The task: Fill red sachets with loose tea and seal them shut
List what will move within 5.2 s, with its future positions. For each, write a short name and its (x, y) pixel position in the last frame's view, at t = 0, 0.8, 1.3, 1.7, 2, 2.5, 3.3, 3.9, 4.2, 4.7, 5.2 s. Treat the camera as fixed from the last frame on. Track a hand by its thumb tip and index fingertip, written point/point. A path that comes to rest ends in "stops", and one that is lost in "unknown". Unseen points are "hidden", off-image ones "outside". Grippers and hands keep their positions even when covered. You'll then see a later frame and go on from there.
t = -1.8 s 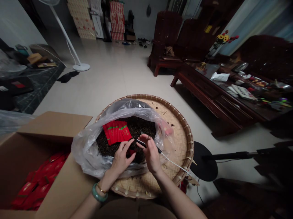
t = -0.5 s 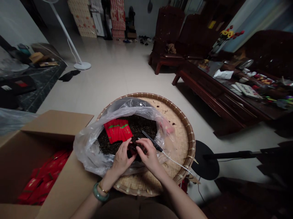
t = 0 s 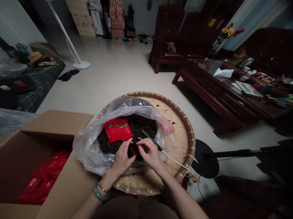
red foil tea sachet: (132, 151) (130, 152) (131, 153) (132, 151) (136, 150) (135, 156) (138, 154) (137, 159) (135, 157) (135, 156) (131, 151)
left hand: (132, 152)/(132, 139) (133, 153)/(131, 140) (133, 155)/(133, 142) (134, 156)/(132, 139) (134, 157)/(134, 153) (135, 158)/(140, 155) (130, 156)/(138, 152) (140, 164)/(141, 158) (139, 149)/(138, 154) (139, 155)/(138, 151) (133, 151)/(135, 147)
right hand: (139, 148)/(135, 145) (136, 156)/(133, 151) (136, 156)/(132, 152) (140, 150)/(136, 151) (145, 146)/(145, 152) (143, 161)/(139, 162) (150, 155)/(146, 155) (138, 149)/(140, 151) (135, 148)/(138, 147) (136, 147)/(139, 148) (139, 152)/(133, 147)

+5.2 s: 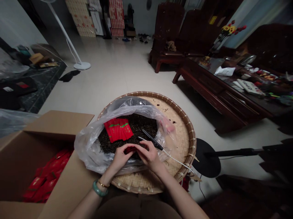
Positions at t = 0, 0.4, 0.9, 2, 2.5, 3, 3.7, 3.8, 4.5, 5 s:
red foil tea sachet: (131, 150) (131, 149) (127, 146) (125, 147) (126, 149) (128, 149) (131, 147) (132, 148) (133, 151) (129, 147)
left hand: (134, 150)/(135, 146) (131, 150)/(133, 143) (123, 147)/(127, 145) (128, 150)/(130, 150) (129, 152)/(131, 154) (130, 154)/(131, 155) (132, 152)/(132, 140) (134, 155)/(135, 146) (137, 156)/(136, 149) (131, 150)/(133, 143)
right hand: (140, 151)/(134, 146) (138, 151)/(134, 146) (138, 151)/(135, 149) (141, 145)/(140, 145) (135, 151)/(132, 150) (134, 150)/(130, 148) (136, 146)/(134, 147) (137, 144)/(136, 145) (136, 146)/(135, 140) (135, 148)/(133, 147)

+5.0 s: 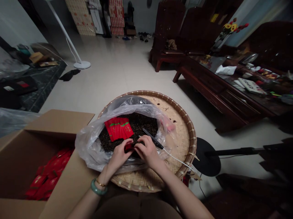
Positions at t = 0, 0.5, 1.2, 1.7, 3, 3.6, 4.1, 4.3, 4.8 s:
red foil tea sachet: (130, 147) (130, 145) (128, 144) (126, 145) (131, 146) (135, 150) (136, 151) (136, 152) (133, 148)
left hand: (132, 149)/(133, 142) (129, 144)/(130, 144) (122, 141)/(128, 138) (125, 141)/(130, 137) (128, 143)/(134, 139) (138, 153)/(138, 151) (142, 158)/(141, 151) (143, 154)/(141, 150) (140, 149)/(138, 145)
right hand: (136, 147)/(133, 146) (133, 147)/(133, 150) (139, 152)/(136, 153) (141, 146)/(141, 144) (137, 150)/(135, 140) (136, 143)/(136, 139) (134, 141)/(140, 146) (136, 139)/(138, 144) (149, 141)/(150, 132)

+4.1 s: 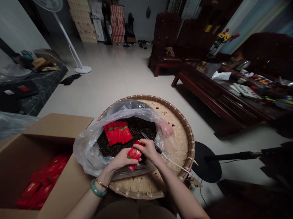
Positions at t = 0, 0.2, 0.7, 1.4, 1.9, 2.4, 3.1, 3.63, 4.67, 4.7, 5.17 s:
black corded heat-sealing tongs: (152, 144) (152, 144) (148, 141) (143, 148) (146, 145) (143, 149) (149, 153) (152, 151) (152, 154) (152, 154) (155, 166)
left hand: (141, 162)/(139, 156) (142, 158)/(140, 154) (138, 153)/(137, 149) (140, 158)/(137, 156) (139, 158)/(138, 155) (140, 160)/(137, 157) (142, 162)/(141, 158) (138, 159)/(137, 156) unknown
right hand: (133, 145)/(138, 150) (135, 143)/(137, 148) (148, 145)/(149, 136) (141, 150)/(139, 149) (143, 146)/(142, 144) (141, 150)/(139, 149) (145, 151)/(143, 152) (153, 154)/(153, 147) (152, 144)/(145, 150) (151, 145)/(145, 151) (142, 166)/(139, 167)

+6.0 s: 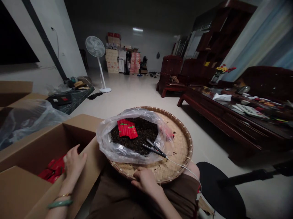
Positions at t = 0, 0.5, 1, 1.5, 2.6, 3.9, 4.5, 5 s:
red foil tea sachet: hidden hidden hidden hidden (129, 133) (139, 142) (137, 140) (137, 143)
black corded heat-sealing tongs: (156, 149) (156, 149) (156, 149) (147, 149) (153, 134) stops
open cardboard box: (54, 167) (50, 172) (77, 143) stops
left hand: (86, 150)/(81, 144) (91, 155)/(88, 154) (108, 138)/(109, 135) (131, 139)/(132, 137) (129, 132)/(129, 126) (139, 144)/(140, 145) (135, 140)/(135, 143) (131, 140)/(134, 140)
right hand: (134, 183)/(136, 181) (128, 184)/(130, 186) (124, 190)/(123, 189) (146, 158)/(145, 146) (154, 140)/(152, 131) (143, 137)/(142, 129) (142, 140)/(140, 141) (142, 138)/(136, 143)

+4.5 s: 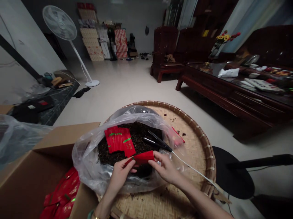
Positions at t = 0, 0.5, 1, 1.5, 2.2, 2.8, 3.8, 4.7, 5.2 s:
red foil tea sachet: (140, 159) (141, 164) (135, 163) (123, 159) (122, 160) (123, 159) (133, 157) (133, 159) (134, 160)
left hand: (136, 160)/(138, 160) (131, 160)/(135, 154) (134, 167)/(137, 154) (126, 160)/(124, 153) (126, 160)/(124, 153) (126, 160)/(124, 154) (133, 161)/(133, 149) (134, 162)/(134, 150) (136, 164)/(134, 150)
right hand: (147, 161)/(144, 160) (148, 159)/(140, 164) (150, 152)/(139, 162) (146, 158)/(138, 151) (142, 162)/(136, 160) (143, 157)/(138, 150) (145, 155)/(147, 146) (144, 160)/(136, 152) (140, 159)/(133, 156)

